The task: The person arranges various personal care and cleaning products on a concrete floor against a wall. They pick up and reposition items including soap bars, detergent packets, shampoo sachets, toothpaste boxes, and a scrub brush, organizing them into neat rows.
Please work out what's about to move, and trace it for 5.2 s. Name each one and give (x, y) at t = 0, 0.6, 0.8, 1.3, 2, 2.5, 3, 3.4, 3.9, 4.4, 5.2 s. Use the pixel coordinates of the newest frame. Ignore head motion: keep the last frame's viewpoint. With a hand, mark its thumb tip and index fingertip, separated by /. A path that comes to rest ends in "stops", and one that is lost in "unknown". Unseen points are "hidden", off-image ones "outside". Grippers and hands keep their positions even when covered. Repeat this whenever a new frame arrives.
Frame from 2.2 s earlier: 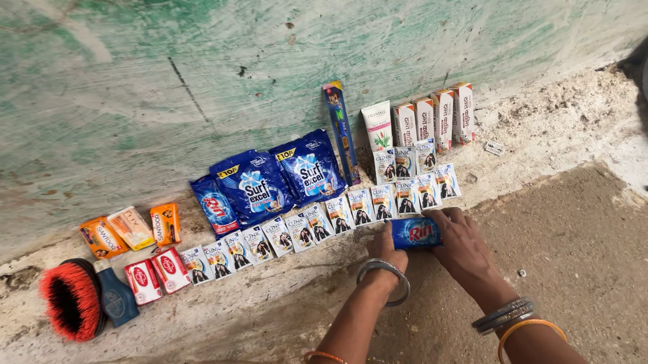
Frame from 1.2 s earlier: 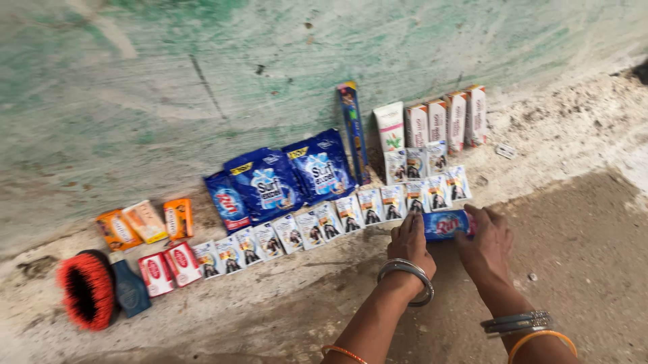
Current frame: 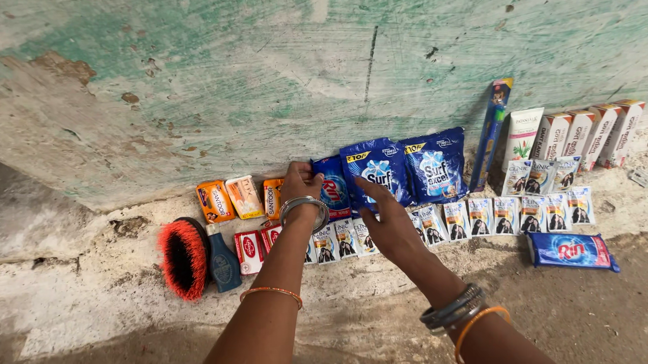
blue Rin detergent bar: (332, 187) (344, 164) (413, 186) (506, 255) (484, 252) (487, 251) (489, 252) (495, 255) stops
orange Santoor soap bar: (273, 197) (273, 197) (273, 197) (273, 197) (273, 197) (273, 197) (273, 197) (273, 197) (273, 197) (273, 197) (290, 197)
left hand: (319, 175)/(307, 169) (325, 159)/(309, 150) (386, 183)/(366, 163) (464, 255)/(454, 232) (440, 265)/(438, 247) (453, 273)/(443, 241) (464, 282)/(457, 242) (462, 274)/(454, 228) (343, 235)/(327, 204) (280, 227)/(264, 194) (291, 221)/(281, 188)
right hand: (361, 209)/(357, 176) (386, 213)/(396, 177) (435, 217)/(447, 188) (537, 280)/(551, 255) (522, 269)/(521, 241) (528, 272)/(524, 250) (520, 284)/(514, 252) (510, 273)/(507, 242) (415, 243)/(406, 213) (322, 234)/(306, 202) (319, 231)/(306, 195)

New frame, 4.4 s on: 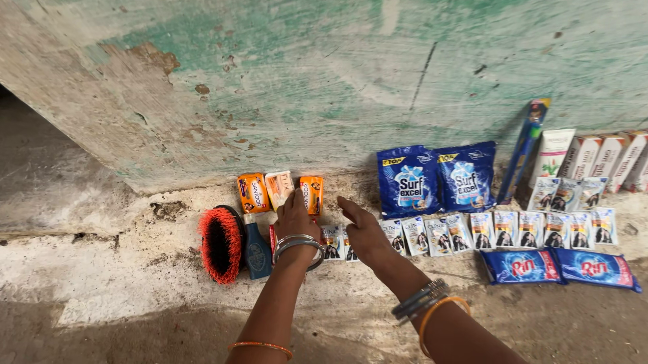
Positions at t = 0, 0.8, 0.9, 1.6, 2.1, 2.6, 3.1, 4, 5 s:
orange Santoor soap bar: (312, 194) (326, 193) (341, 196) (465, 266) (457, 261) stops
cream Lux soap bar: (279, 188) (279, 188) (279, 188) (279, 188) (279, 188) (279, 188) (279, 188) (279, 188) (373, 206)
left hand: (311, 221)/(297, 188) (322, 216)/(315, 184) (333, 215)/(327, 185) (447, 284)/(449, 250) (434, 273)/(437, 246) (430, 271)/(423, 241) (434, 272)/(428, 236) (258, 218)/(248, 192) (364, 227)/(356, 202)
right hand: (352, 231)/(339, 199) (350, 228)/(338, 193) (365, 233)/(354, 196) (474, 310)/(470, 274) (475, 296)/(469, 274) (487, 300)/(475, 273) (474, 298)/(460, 267) (314, 227)/(303, 196) (399, 240)/(389, 203)

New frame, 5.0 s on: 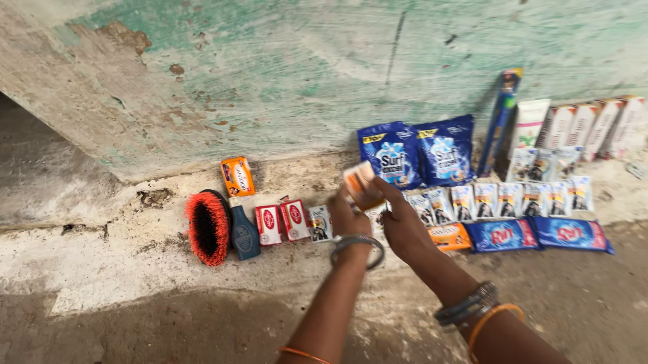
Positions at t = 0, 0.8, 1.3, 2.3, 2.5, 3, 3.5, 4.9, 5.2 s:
cream Lux soap bar: (362, 185) (400, 247) (404, 239) stops
orange Santoor soap bar: (237, 176) (237, 176) (237, 176) (239, 176) (240, 176) (269, 164) hidden (359, 248) (357, 241)
left hand: (355, 208)/(346, 183) (385, 253)/(369, 228) (381, 260)/(375, 237) (235, 190)/(213, 170) (241, 195)/(221, 171) (263, 185)/(249, 158) (351, 240)/(344, 210) (351, 265)/(336, 251) (328, 244)/(302, 227)
right hand: (388, 216)/(377, 180) (446, 271)/(427, 248) (436, 264)/(422, 233) (293, 201)/(278, 169) (267, 194)/(262, 162) (296, 183)/(281, 150) (373, 240)/(356, 212) (390, 269)/(375, 237) (385, 254)/(370, 221)

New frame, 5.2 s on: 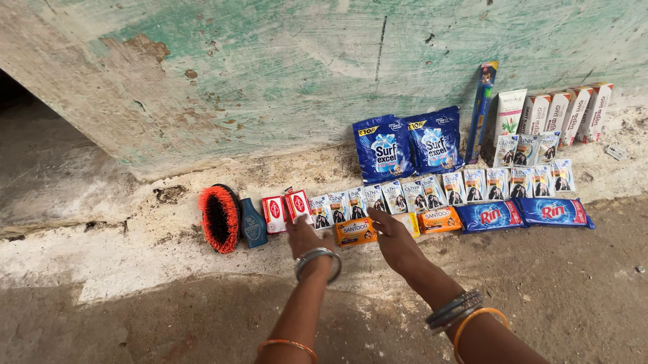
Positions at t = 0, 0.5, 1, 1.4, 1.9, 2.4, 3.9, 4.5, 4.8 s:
red Lifebuoy soap bar: (298, 206) (301, 204) (299, 204) (311, 184) (345, 159) (342, 160) stops
red Lifebuoy soap bar: (274, 213) (274, 213) (274, 213) (274, 213) (274, 213) (274, 213) (306, 164) (318, 160) (320, 159)
left hand: (329, 234)/(305, 218) (303, 227)/(288, 203) (308, 213)/(284, 199) (312, 207)/(300, 182) (338, 192)/(334, 158) (338, 194)/(331, 157) (319, 175)/(300, 153) (321, 167)/(311, 150) (320, 175)/(307, 156)
right hand: (383, 240)/(368, 211) (330, 224)/(313, 196) (313, 224)/(306, 200) (330, 210)/(319, 178) (351, 172)/(351, 158) (355, 171)/(351, 158) (337, 170)/(323, 170) (337, 158)/(325, 157) (342, 163)/(330, 161)

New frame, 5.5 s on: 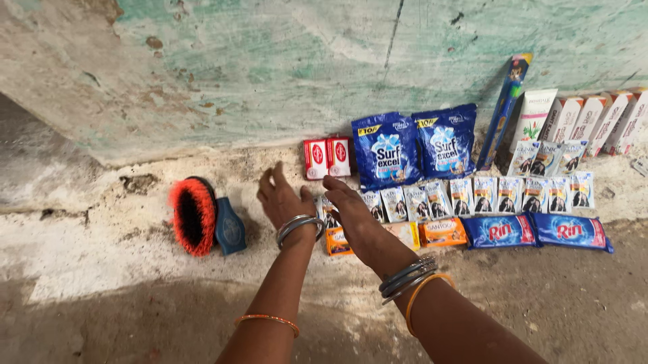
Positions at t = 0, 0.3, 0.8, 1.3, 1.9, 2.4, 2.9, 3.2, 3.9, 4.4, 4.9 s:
small dark blue bottle: (229, 226) (229, 226) (238, 216) (265, 213) (307, 235) (311, 238) (309, 243) (303, 239) stops
orange and black scrub brush: (193, 215) (193, 215) (193, 215) (193, 215) (193, 215) (193, 215) (193, 215) (193, 215) (195, 207) (192, 207) (247, 143)
left hand: (304, 192)/(278, 164) (275, 219)/(238, 200) (260, 228)/(224, 210) (271, 220)/(244, 204) (308, 243)/(293, 221) (311, 243)/(301, 218) (308, 255)/(298, 220) (287, 242)/(269, 209) (220, 226)/(174, 197) (221, 220)/(149, 191) (274, 160)/(207, 116)
right hand: (331, 194)/(324, 180) (311, 212)/(304, 199) (304, 220)/(296, 207) (334, 225)/(322, 212) (360, 236)/(346, 218) (344, 239)/(341, 212) (348, 238)/(345, 208) (344, 229)/(341, 197) (287, 213)/(287, 181) (307, 194)/(308, 169) (303, 161)/(297, 145)

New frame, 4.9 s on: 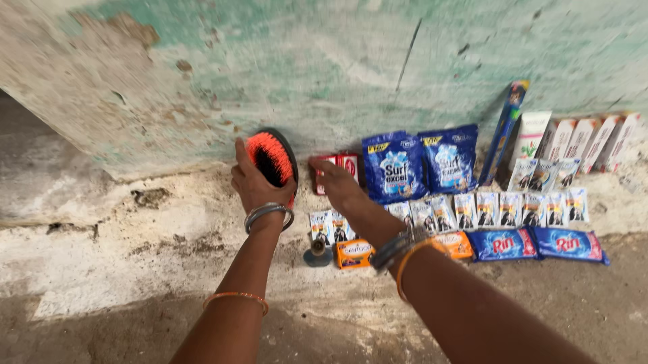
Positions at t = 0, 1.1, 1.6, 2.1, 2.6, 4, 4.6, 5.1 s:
orange and black scrub brush: (270, 165) (298, 176) (295, 168) (297, 168) (302, 167) stops
blue Surf Excel detergent packet: (394, 167) (394, 167) (394, 167) (394, 167) (394, 167) (395, 170) (390, 176) (448, 164)
left hand: (294, 181)/(233, 139) (300, 207)/(287, 154) (313, 183)/(271, 149) (316, 187)/(271, 147) (308, 168)/(273, 133) (390, 179)/(365, 155) (366, 168)/(358, 158) (424, 148)/(417, 140)
right hand: (320, 182)/(313, 166) (330, 183)/(325, 157) (327, 189)/(318, 162) (334, 195)/(324, 162) (344, 200)/(334, 164) (437, 196)/(438, 171) (438, 184)/(440, 159) (482, 184)/(491, 154)

